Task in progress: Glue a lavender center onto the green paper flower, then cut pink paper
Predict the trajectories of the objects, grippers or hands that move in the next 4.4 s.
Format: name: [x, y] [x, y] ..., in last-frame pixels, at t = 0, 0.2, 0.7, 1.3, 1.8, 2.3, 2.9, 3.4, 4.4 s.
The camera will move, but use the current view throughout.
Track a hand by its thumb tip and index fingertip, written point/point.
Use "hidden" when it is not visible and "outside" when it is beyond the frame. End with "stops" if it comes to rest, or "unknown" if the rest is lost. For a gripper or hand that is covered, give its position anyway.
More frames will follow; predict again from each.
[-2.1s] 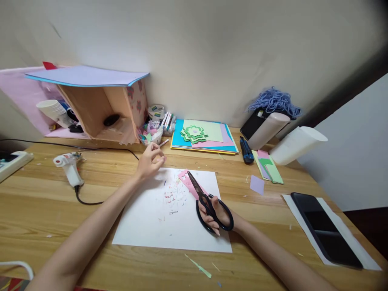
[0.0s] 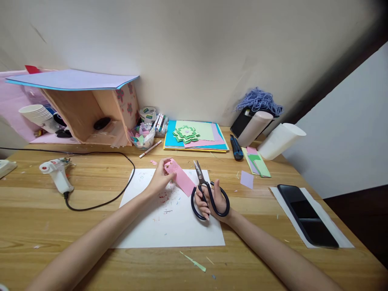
black scissors: [204, 186] [204, 186] [200, 192] [198, 197] stops
pink paper strip: [180, 177] [179, 187] [172, 182] [176, 188] [175, 189] [176, 189] [176, 188] [174, 188] [171, 186]
right hand: [218, 178]/[201, 196] [219, 178]/[202, 196] [211, 181]/[197, 205] [211, 189]/[194, 209] [210, 189]/[194, 208] [209, 189]/[194, 208] stops

